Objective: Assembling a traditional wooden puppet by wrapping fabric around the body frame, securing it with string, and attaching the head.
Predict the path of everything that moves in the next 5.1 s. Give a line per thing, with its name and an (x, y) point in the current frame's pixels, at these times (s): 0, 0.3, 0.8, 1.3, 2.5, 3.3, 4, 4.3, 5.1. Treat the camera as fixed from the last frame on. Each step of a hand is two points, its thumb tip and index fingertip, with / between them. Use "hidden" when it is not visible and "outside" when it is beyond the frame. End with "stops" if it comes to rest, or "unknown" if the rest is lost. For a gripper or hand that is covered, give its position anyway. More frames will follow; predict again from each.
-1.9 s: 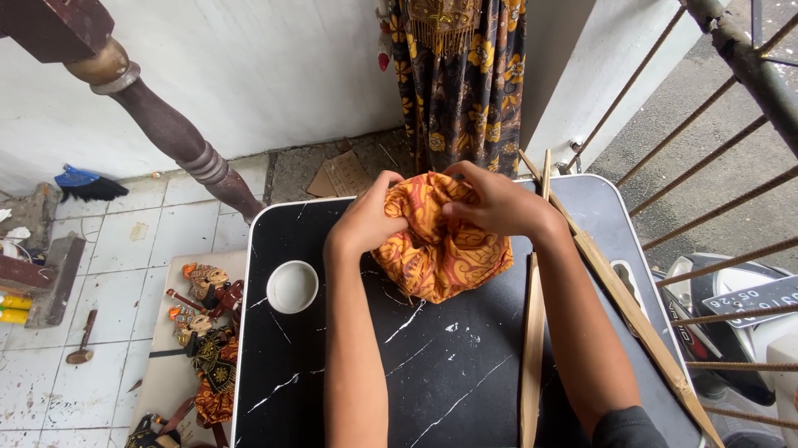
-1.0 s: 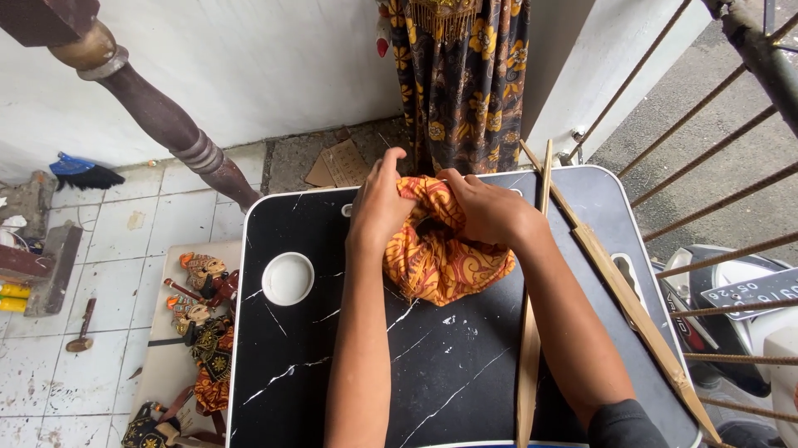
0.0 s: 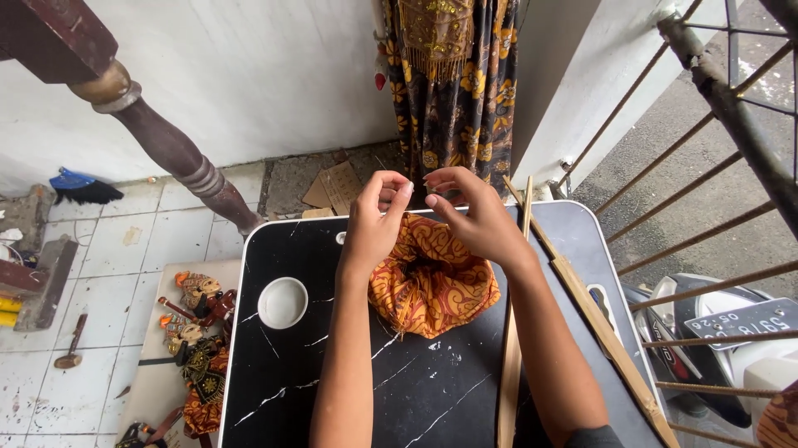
left hand: (410, 185)/(406, 184) (412, 169)/(416, 172) (429, 163)/(440, 170) (612, 135)/(612, 169) unknown
right hand: (425, 199)/(425, 180) (451, 185)/(447, 165) (485, 178)/(480, 157) (687, 154)/(685, 122) unknown

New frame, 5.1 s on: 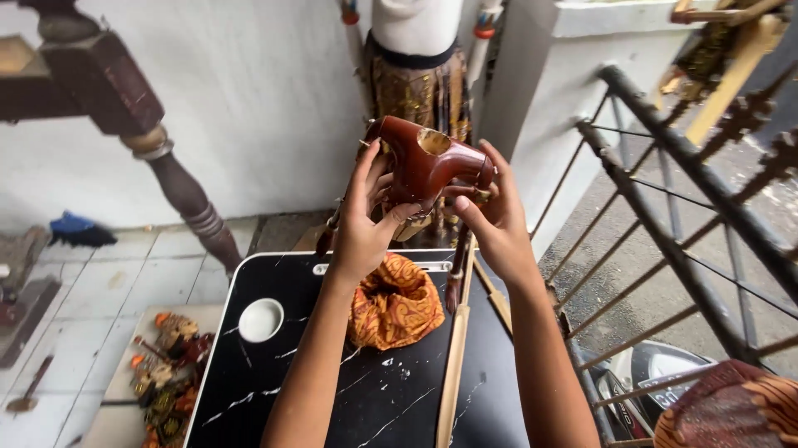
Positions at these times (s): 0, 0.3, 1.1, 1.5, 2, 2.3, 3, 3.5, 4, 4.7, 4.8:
orange batik cloth skirt with drawstring: (394, 302) (394, 302) (394, 302) (377, 294) (334, 240) (301, 218) (304, 218) (299, 216) (302, 217) (354, 263) (357, 266)
red-brown wooden puppet torso with arms: (424, 168) (392, 198) (378, 205) (385, 196) (420, 181) (428, 178) (360, 195) (371, 194) (352, 207) (359, 266) (363, 270)
left hand: (417, 210)/(370, 144) (388, 241)/(367, 170) (342, 240)/(351, 215) (364, 278)/(360, 269) (311, 224)/(320, 230) (283, 218)/(285, 213) (299, 208)/(301, 194) (300, 216)/(293, 202) (317, 219)/(302, 202) (375, 296)/(379, 253) (376, 301)/(384, 259)
right hand: (460, 199)/(479, 144) (420, 227)/(424, 182) (392, 224)/(405, 190) (402, 211)/(417, 184) (430, 195)/(454, 175) (438, 194)/(463, 170) (381, 206)/(392, 186) (408, 203)/(393, 197) (382, 213)/(371, 205) (407, 273)/(390, 274) (401, 267)/(385, 268)

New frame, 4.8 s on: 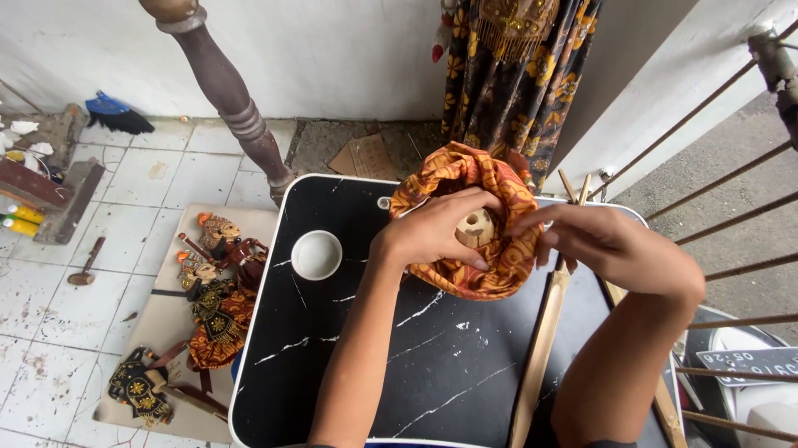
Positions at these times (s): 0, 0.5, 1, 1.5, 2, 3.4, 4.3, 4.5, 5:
orange batik cloth skirt with drawstring: (468, 221) (475, 243) (477, 246) (477, 242) (471, 239) (473, 261) (481, 255) (481, 253) (485, 239)
red-brown wooden puppet torso with arms: (474, 228) (484, 241) (484, 246) (481, 238) (477, 233) (475, 265) (475, 265) (475, 265) (481, 252)
left hand: (484, 271)/(500, 214) (465, 246)/(476, 206) (464, 201)/(469, 196) (477, 274)/(471, 210) (460, 266)/(464, 210) (464, 189)/(467, 183) (458, 233)/(454, 231) (460, 222)/(456, 223) (411, 163)/(419, 158)
right hand: (548, 240)/(515, 233) (516, 251)/(495, 221) (506, 264)/(488, 230) (505, 258)/(483, 211) (485, 274)/(490, 207) (473, 231)/(465, 217) (477, 194)/(469, 200) (484, 192)/(476, 196) (501, 184)/(492, 188)

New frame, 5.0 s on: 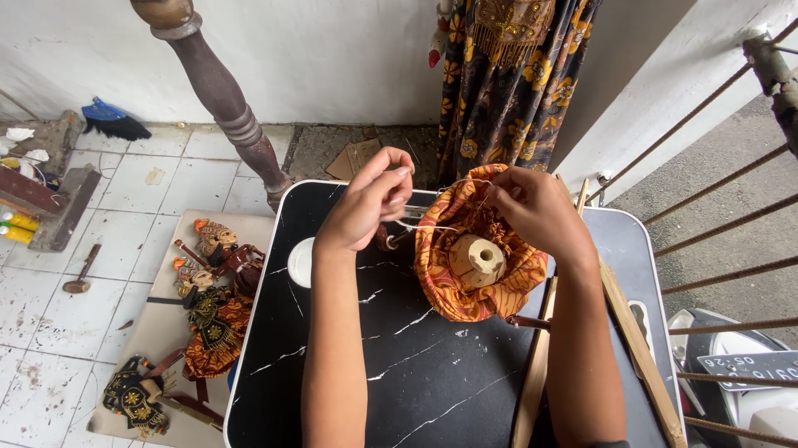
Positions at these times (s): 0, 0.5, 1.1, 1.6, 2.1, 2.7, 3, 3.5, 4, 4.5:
orange batik cloth skirt with drawstring: (480, 246) (478, 253) (477, 224) (464, 229) (467, 232) (462, 229) (454, 218) (467, 215) (475, 210) (475, 224)
red-brown wooden puppet torso with arms: (476, 260) (471, 271) (472, 231) (424, 225) (439, 224) (439, 221) (435, 214) (441, 204) (462, 210) (451, 224)
left hand: (405, 170)/(413, 165) (429, 241)/(417, 235) (407, 198)/(402, 203) (418, 169)/(409, 188) (411, 154)/(415, 169) (380, 146)/(383, 162) (360, 140)/(366, 158) (420, 188)/(416, 180) (433, 223)/(438, 197) (422, 232)/(429, 208)
right hand: (496, 191)/(487, 195) (510, 162)/(502, 167) (541, 188)/(537, 190) (558, 157)/(555, 166) (496, 197)/(493, 202) (510, 211)/(509, 214) (522, 204)/(519, 205) (524, 195)/(523, 195) (536, 173)/(520, 124) (481, 213)/(475, 212)

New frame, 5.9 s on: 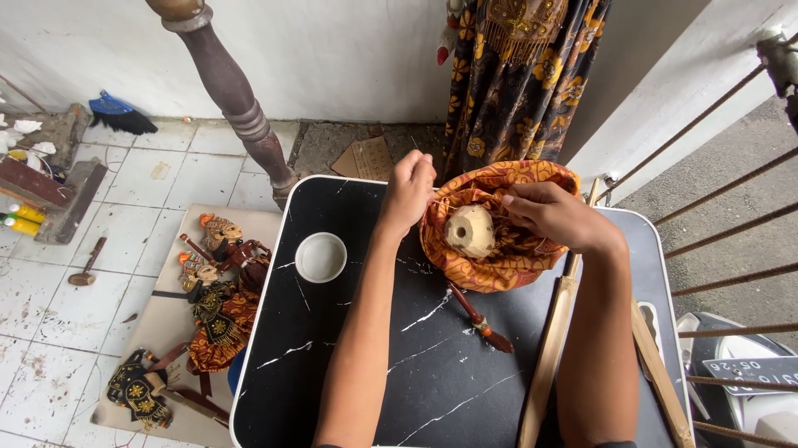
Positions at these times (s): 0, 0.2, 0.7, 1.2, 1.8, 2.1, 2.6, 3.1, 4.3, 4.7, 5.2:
orange batik cloth skirt with drawstring: (495, 227) (487, 223) (487, 215) (490, 215) (497, 216) (499, 215) (503, 219) (506, 217) (513, 225) (504, 225) (505, 221)
red-brown wooden puppet torso with arms: (471, 231) (463, 223) (479, 216) (471, 216) (479, 210) (482, 205) (488, 213) (490, 206) (500, 220) (484, 223) (498, 222)
left hand: (429, 159)/(432, 178) (403, 149)/(405, 166) (439, 158)/(438, 180) (442, 206)/(451, 195) (436, 232)/(462, 194) (445, 215)/(451, 191) (464, 230)/(470, 205) (491, 200)/(469, 199) (477, 200)/(466, 214) (474, 179)/(463, 201) (482, 170)/(478, 193)
right hand: (504, 197)/(521, 223) (512, 197)/(527, 220) (520, 176)/(532, 202) (502, 209)/(507, 214) (504, 238)/(506, 203) (513, 229)/(516, 202) (508, 212)/(515, 219) (504, 186)/(512, 196) (522, 196)/(521, 202) (530, 223)/(530, 212) (532, 179)/(536, 196)

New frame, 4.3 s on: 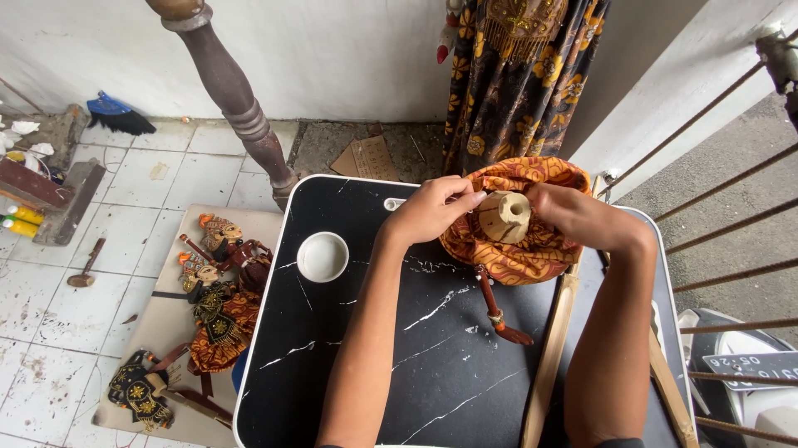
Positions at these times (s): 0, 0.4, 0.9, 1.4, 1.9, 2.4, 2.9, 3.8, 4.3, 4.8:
orange batik cloth skirt with drawstring: (516, 223) (507, 222) (509, 219) (505, 221) (508, 227) (504, 224) (504, 234) (497, 230) (503, 227) (506, 225)
red-brown wooden puppet torso with arms: (504, 218) (487, 221) (502, 220) (497, 221) (501, 230) (501, 223) (516, 239) (488, 230) (495, 219) (501, 216)
left hand: (480, 198)/(469, 212) (478, 176)/(467, 198) (487, 167)/(483, 191) (461, 149)/(462, 176) (462, 159)/(459, 184) (481, 171)/(477, 196) (497, 195)/(494, 207) (489, 165)/(497, 162) (498, 186)/(502, 185) (502, 187)/(513, 181)
right hand: (526, 193)/(524, 200) (533, 220)/(533, 210) (536, 176)/(540, 194) (533, 156)/(544, 176) (545, 171)/(561, 191) (560, 170)/(573, 195) (534, 159)/(531, 184) (478, 201)/(477, 213) (515, 171)/(509, 195) (532, 166)/(526, 190)

